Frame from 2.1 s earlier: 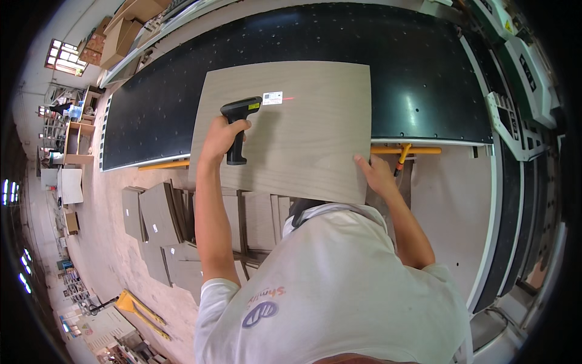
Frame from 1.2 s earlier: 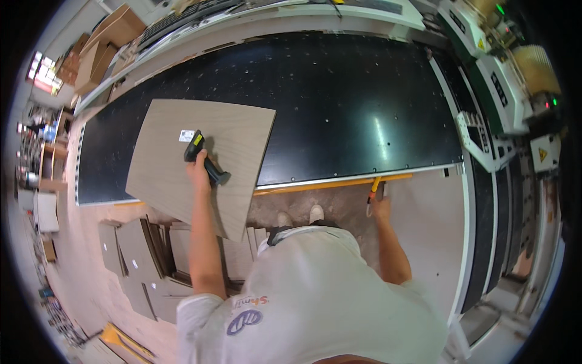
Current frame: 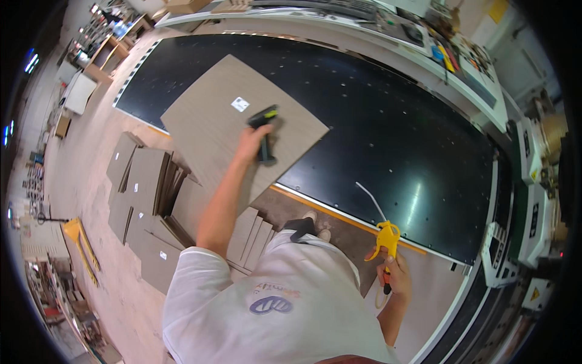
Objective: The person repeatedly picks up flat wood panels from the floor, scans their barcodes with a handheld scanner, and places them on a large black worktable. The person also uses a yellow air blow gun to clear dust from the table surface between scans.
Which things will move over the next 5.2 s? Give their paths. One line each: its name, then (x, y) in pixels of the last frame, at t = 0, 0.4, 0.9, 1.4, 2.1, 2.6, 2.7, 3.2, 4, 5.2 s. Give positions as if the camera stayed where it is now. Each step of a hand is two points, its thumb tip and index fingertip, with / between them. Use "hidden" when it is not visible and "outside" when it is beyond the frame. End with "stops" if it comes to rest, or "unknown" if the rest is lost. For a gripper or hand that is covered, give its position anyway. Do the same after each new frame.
black handheld barcode scanner: (264, 127) (327, 126) (313, 106) (303, 84) (314, 88) (315, 87) (313, 87) (305, 89) (303, 93) (312, 93)
yellow air blow gun: (387, 240) (352, 249) (415, 263) (423, 325) (391, 256) (365, 255) (363, 254) (414, 233) (443, 263) (373, 214)
gray-brown wood panel with label: (240, 127) (236, 130) (241, 112) (242, 106) (231, 110) (226, 118) (228, 116) (225, 111) (230, 111) (227, 119)
left hand: (269, 126)/(269, 133) (329, 128)/(328, 129) (323, 106)/(321, 106) (312, 84)/(307, 91) (318, 87)/(314, 91) (318, 88)/(313, 95) (317, 89)/(314, 94) (310, 86)/(306, 92) (310, 90)/(306, 97) (318, 94)/(317, 96)
right hand: (389, 255)/(375, 250) (358, 256)/(345, 257) (413, 268)/(399, 266) (430, 317)/(423, 307) (392, 255)/(375, 261) (366, 250)/(348, 254) (365, 249)/(351, 258) (413, 237)/(400, 244) (441, 258)/(428, 256) (375, 210)/(354, 220)

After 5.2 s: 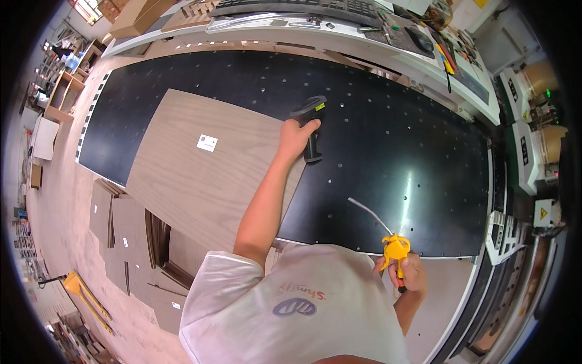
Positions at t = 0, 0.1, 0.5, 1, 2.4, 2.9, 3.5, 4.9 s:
black handheld barcode scanner: (310, 120) (314, 120) (297, 119) stops
yellow air blow gun: (396, 248) (395, 252) (455, 224) (462, 230) stops
gray-brown wood panel with label: (214, 168) (216, 166) (222, 166) (230, 162) (230, 159) (230, 160) (234, 160) (237, 161)
left hand: (318, 123)/(314, 122) (318, 123)/(314, 123) (306, 115)/(300, 121) stops
right hand: (406, 257)/(385, 266) (403, 260)/(383, 268) (449, 226)/(437, 230) (459, 229)/(450, 238) stops

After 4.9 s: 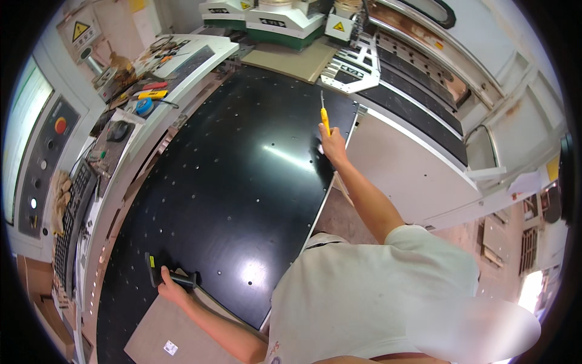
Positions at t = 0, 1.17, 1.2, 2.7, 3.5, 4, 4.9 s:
black handheld barcode scanner: (162, 274) (163, 272) (163, 274) (266, 360) (262, 235) (218, 345) (221, 361)
yellow air blow gun: (325, 120) (340, 120) (340, 120) (337, 183) stops
gray-brown wood panel with label: (186, 339) (189, 347) (190, 349) (194, 344) (194, 315) stops
gray-brown wood panel with label: (289, 59) (289, 59) (289, 59) (231, 125) (195, 278) (248, 161) (255, 94)
left hand: (161, 266)/(172, 272) (162, 268)/(172, 272) (162, 268)/(171, 272) (261, 359)/(263, 356) (268, 232)/(275, 230) (212, 343)/(218, 340) (215, 358)/(222, 357)
right hand: (321, 124)/(328, 134) (340, 123)/(334, 135) (340, 124)/(335, 135) (212, 166)/(201, 152) (220, 206)/(215, 207) (306, 107)/(303, 109) (261, 117)/(261, 112)

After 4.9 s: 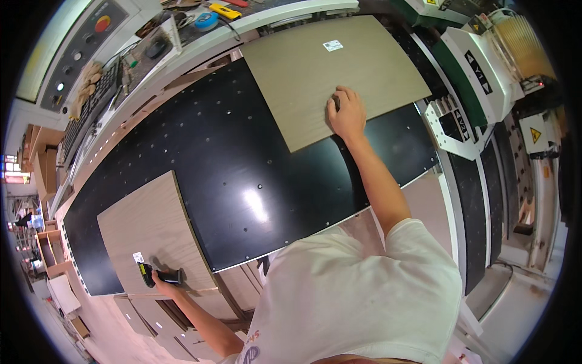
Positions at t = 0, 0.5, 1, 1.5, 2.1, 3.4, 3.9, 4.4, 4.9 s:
black handheld barcode scanner: (155, 275) (159, 262) (216, 305) (257, 325) outside (441, 352) outside outside (446, 360)
gray-brown wood panel with label: (153, 238) (153, 238) (183, 240) (217, 290) outside outside outside outside outside
gray-brown wood panel with label: (335, 77) (350, 74) (333, 82) (346, 123) hidden hidden hidden hidden hidden
left hand: (151, 270)/(157, 272) (157, 256)/(163, 257) (216, 303)/(224, 303) (261, 325)/(256, 318) outside (440, 354)/(437, 352) outside outside (446, 361)/(444, 361)
right hand: (333, 100)/(336, 94) (345, 95)/(347, 91) (347, 90)/(350, 85) (295, 182)/(301, 167) (319, 319)/(315, 308) outside/(389, 363) outside outside outside

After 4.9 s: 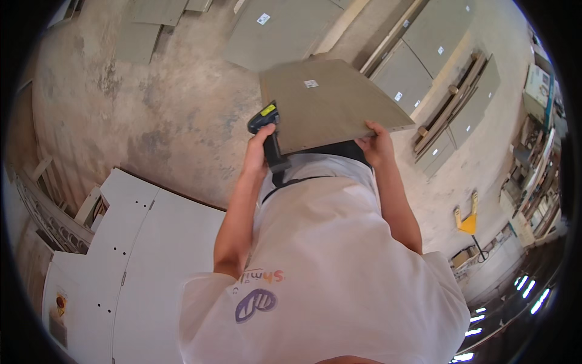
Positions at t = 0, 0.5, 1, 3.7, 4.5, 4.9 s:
black handheld barcode scanner: (267, 129) (283, 61) (349, 35) hidden outside outside
gray-brown wood panel with label: (327, 104) outside hidden hidden outside outside
left hand: (272, 124)/(276, 132) (284, 57)/(293, 70) (353, 34)/(359, 48) unknown
right hand: (368, 121)/(363, 118) (399, 57)/(392, 54) outside (415, 74)/(411, 76) outside outside/(389, 6)

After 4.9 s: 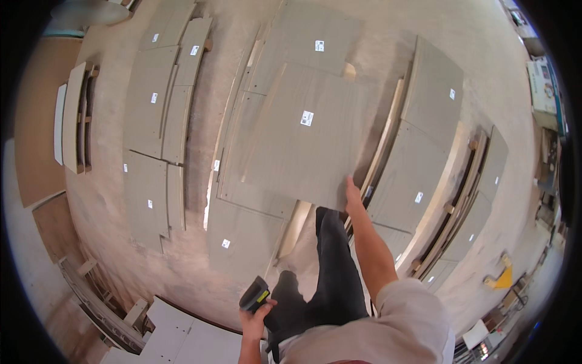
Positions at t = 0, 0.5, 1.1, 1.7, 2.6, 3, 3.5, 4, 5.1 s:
black handheld barcode scanner: (258, 300) (261, 314) outside outside outside outside outside outside outside
gray-brown wood panel with label: (302, 136) outside outside outside outside outside outside outside outside
left hand: (267, 306)/(265, 294) (266, 321)/(267, 312) outside outside outside outside outside outside outside
right hand: (352, 175)/(342, 185) (390, 319)/(381, 317) outside outside outside outside outside outside outside

